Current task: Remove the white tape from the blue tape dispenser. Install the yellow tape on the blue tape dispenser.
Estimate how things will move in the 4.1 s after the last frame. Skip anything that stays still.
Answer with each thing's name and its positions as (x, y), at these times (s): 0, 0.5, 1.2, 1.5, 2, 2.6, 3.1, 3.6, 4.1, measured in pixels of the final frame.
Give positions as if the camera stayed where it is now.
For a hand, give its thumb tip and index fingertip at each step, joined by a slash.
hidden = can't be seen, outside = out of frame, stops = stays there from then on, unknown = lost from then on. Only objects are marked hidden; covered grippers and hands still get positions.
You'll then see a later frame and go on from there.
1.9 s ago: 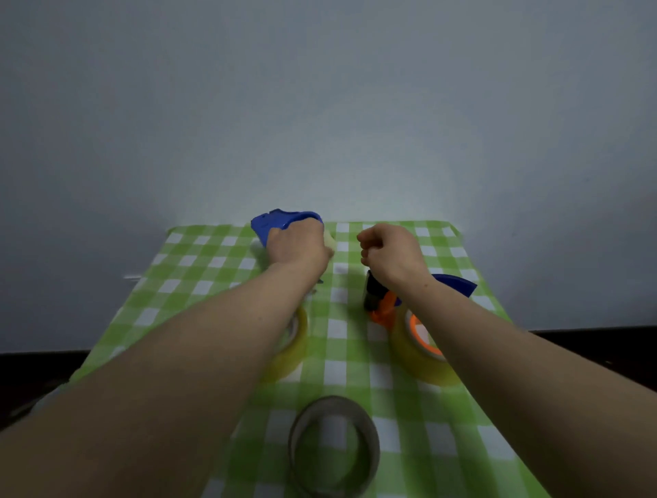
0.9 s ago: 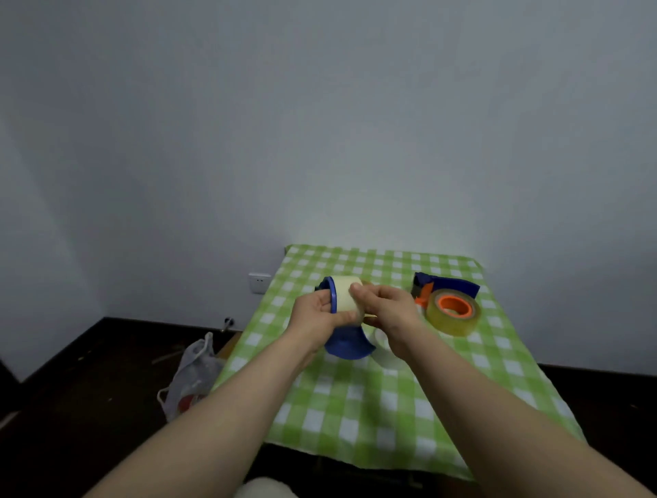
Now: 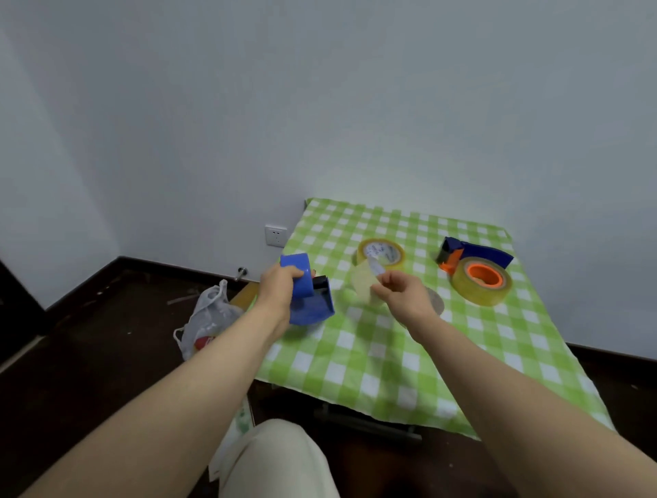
blue tape dispenser: (307, 295) (310, 290) (334, 309) (334, 297) (319, 270) (316, 275) (324, 289) (335, 292) (326, 291)
white tape roll: (366, 280) (360, 300) (365, 296) stops
yellow tape roll: (381, 256) (381, 256) (381, 256) (381, 256) (381, 256) (378, 259) (377, 247) (386, 254) (407, 287)
left hand: (302, 271)/(308, 267) (280, 244)/(281, 261) (320, 293)/(314, 295) (323, 289)/(318, 289) (313, 258)/(301, 261) (325, 264)/(314, 260) (323, 280)/(303, 282) (321, 265)/(318, 258) (407, 289)/(415, 286)
right hand: (374, 285)/(374, 286) (371, 309)/(361, 298) (347, 311)/(348, 291) (347, 300)/(351, 282) (392, 262)/(382, 256) (392, 266)/(385, 262) (383, 259)/(383, 248) (392, 269)/(390, 257) (415, 332)/(407, 307)

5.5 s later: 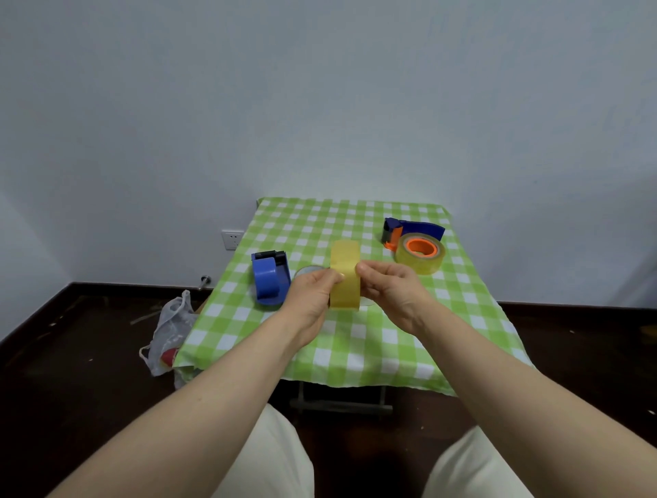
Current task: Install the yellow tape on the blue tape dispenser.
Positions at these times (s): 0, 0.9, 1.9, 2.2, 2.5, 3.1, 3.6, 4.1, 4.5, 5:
yellow tape roll: (345, 273) (337, 275) (331, 276) (330, 275) (329, 277) (327, 289) (328, 287) (330, 285) (328, 280) (327, 280)
left hand: (344, 279)/(352, 279) (333, 291)/(343, 281) (329, 278)/(333, 276) (330, 274)/(334, 275) (330, 270)/(333, 273) (332, 266)/(336, 275) (331, 283)/(335, 283) (327, 270)/(329, 274) (324, 269)/(330, 270) (326, 274)/(334, 271)
right hand: (356, 268)/(348, 271) (342, 274)/(337, 270) (332, 293)/(333, 278) (332, 295)/(333, 278) (329, 295)/(332, 279) (328, 272)/(331, 269) (335, 268)/(339, 273) (337, 269)/(339, 267) (337, 266)/(339, 264) (336, 264)/(337, 262)

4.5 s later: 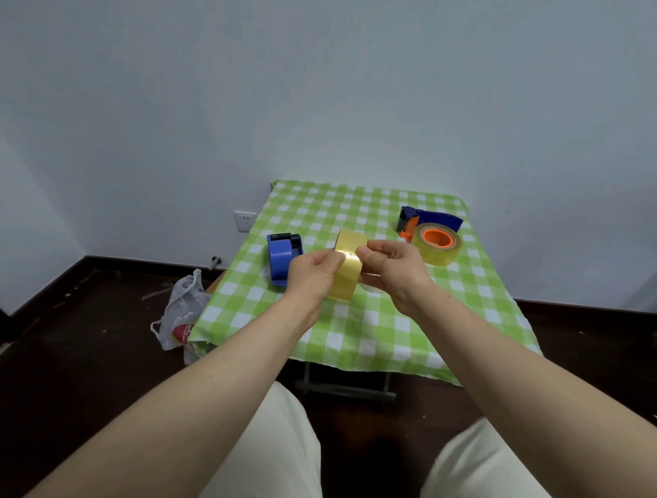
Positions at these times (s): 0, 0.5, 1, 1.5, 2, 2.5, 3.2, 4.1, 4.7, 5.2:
left hand: (343, 252)/(349, 253) (346, 257)/(355, 255) (342, 245)/(348, 251) (344, 251)/(350, 250) (348, 248)/(347, 253) (343, 254)/(344, 259) (361, 273)/(361, 260) (367, 275)/(365, 259) (360, 283)/(359, 261) (360, 265)/(357, 269)
right hand: (357, 250)/(359, 248) (357, 248)/(357, 246) (352, 239)/(352, 242) (353, 257)/(353, 238) (358, 252)/(359, 225) (354, 247)/(354, 243) (368, 239)/(365, 241) (374, 240)/(367, 241) (371, 238)/(370, 240) (366, 230)/(365, 237)

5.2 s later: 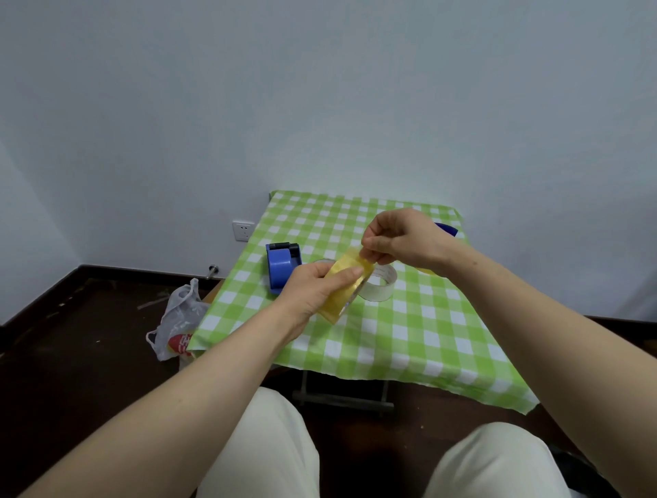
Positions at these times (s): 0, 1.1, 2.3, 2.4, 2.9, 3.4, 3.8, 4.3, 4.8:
blue tape dispenser: (282, 266) (282, 266) (284, 266) (283, 265) (269, 269) (259, 273) (254, 275) (248, 278) (240, 279)
yellow tape roll: (345, 284) (329, 269) (318, 242) (310, 242) (285, 247) (278, 233) (292, 264) (265, 279) (263, 277)
left hand: (358, 273)/(356, 277) (360, 291)/(358, 253) (282, 259)/(260, 255) (286, 259)/(279, 259) (265, 255)/(272, 251) (251, 261)/(255, 256) (250, 258)/(252, 259) (249, 258)/(260, 254) (250, 258)/(254, 259)
right hand: (364, 240)/(364, 246) (357, 245)/(360, 284) (322, 217)/(331, 222) (314, 219)/(321, 223) (280, 226)/(290, 230) (272, 228)/(279, 228) (294, 246)/(290, 242) (274, 264)/(267, 255) (274, 266)/(269, 256)

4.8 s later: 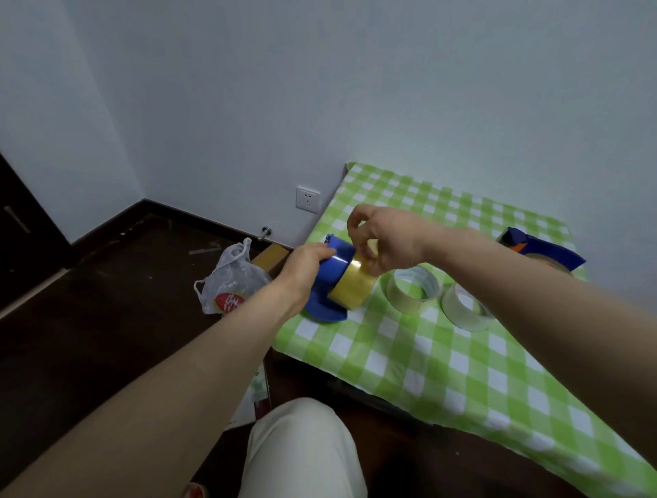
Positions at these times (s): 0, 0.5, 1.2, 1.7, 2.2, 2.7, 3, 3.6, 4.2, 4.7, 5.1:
blue tape dispenser: (327, 279) (335, 283) (335, 289) (352, 295) (353, 306) (352, 309) (353, 310) (356, 311) (365, 307) (361, 319) (357, 317)
yellow tape roll: (354, 282) (359, 272) (347, 270) (359, 288) (362, 299) (365, 302) (366, 303) (374, 309) (388, 314) (380, 331) (389, 332)
left hand: (339, 253)/(344, 256) (384, 290)/(351, 263) (331, 248)/(345, 250) (363, 291)/(369, 280) (364, 288)/(373, 283) (377, 312)/(372, 288) (374, 311)/(375, 293) (384, 327)/(372, 296) (371, 289)/(386, 295) (374, 314)/(348, 298) (373, 316)/(369, 300)
right hand: (369, 271)/(368, 259) (382, 187)/(370, 171) (362, 268)/(352, 260) (382, 299)/(382, 250) (369, 281)/(364, 277) (365, 290)/(369, 286) (373, 278)/(370, 276) (389, 291)/(386, 291) (406, 278)/(401, 283) (398, 297)/(391, 301) (415, 292)/(403, 297)

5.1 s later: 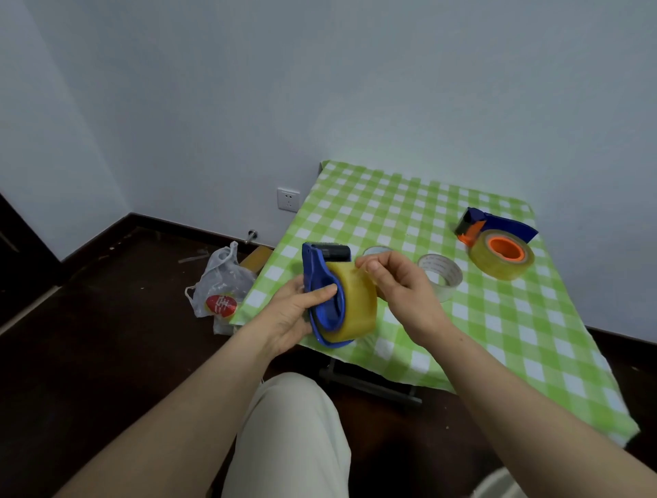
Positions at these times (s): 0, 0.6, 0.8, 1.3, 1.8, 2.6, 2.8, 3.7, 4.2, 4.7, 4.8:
blue tape dispenser: (323, 291) (334, 264) (334, 252) (345, 252) (380, 279) (377, 280) (373, 278) (373, 272) stops
yellow tape roll: (351, 301) (357, 300) (367, 288) (378, 289) (401, 317) (390, 322) (384, 318) stops
left hand: (336, 288)/(336, 277) (328, 251)/(343, 257) (341, 269)/(334, 246) (352, 272)/(340, 247) (370, 305)/(376, 265) (408, 313)/(377, 251) (395, 306)/(371, 250) (404, 325)/(350, 243) (410, 320)/(359, 242) (416, 325)/(362, 243) (416, 324)/(362, 243)
right hand: (369, 262)/(359, 268) (364, 250)/(362, 262) (386, 233)/(388, 249) (389, 217)/(386, 227) (414, 262)/(414, 281) (400, 287)/(401, 284) (398, 288)/(396, 277) (391, 271)/(396, 277) (393, 275)/(396, 286) (400, 281)/(410, 287) (400, 283)/(409, 286)

